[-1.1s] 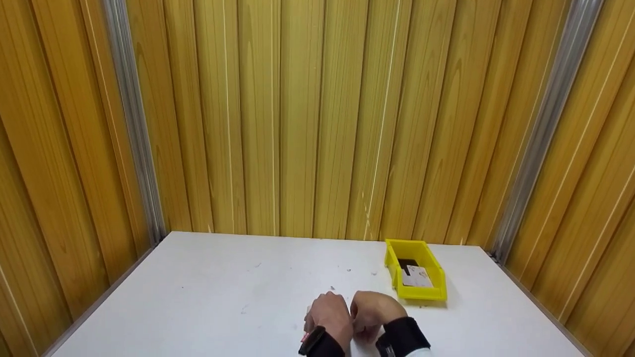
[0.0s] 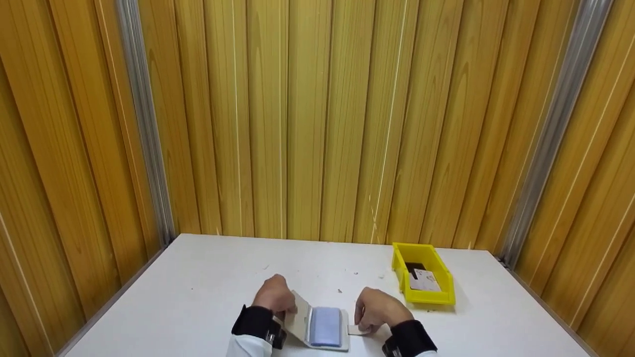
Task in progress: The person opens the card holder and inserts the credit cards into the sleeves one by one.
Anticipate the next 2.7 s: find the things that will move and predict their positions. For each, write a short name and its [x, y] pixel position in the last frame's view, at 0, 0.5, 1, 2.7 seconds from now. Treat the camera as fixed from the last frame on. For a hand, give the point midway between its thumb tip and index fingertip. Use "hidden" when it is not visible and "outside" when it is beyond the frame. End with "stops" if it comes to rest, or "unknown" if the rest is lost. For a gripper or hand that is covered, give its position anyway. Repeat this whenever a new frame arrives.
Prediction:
left hand: [296, 308] [289, 314] [287, 315] [306, 289]
right hand: [367, 331] [368, 331] [367, 332] [401, 278]

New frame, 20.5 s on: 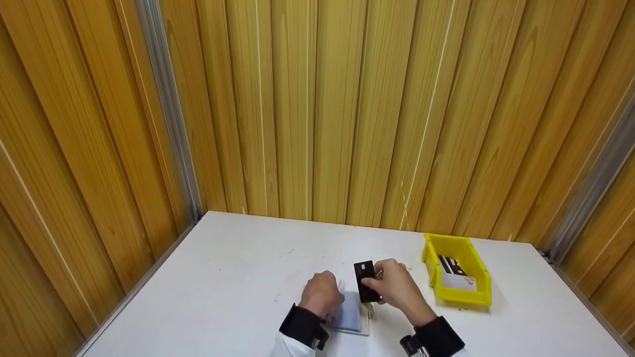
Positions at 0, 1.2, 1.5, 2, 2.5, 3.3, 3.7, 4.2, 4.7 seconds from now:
beige card holder with clear sleeves: [342, 313] [331, 311] [330, 310] [329, 311] stops
black chip card: [367, 282] [343, 302] [340, 303] [335, 305] [332, 304] [328, 306] [328, 306] [327, 306] [319, 306]
left hand: [342, 299] [313, 297] stops
right hand: [372, 285] [357, 294] [354, 294] [349, 297] [344, 298] [340, 302] [339, 306] stops

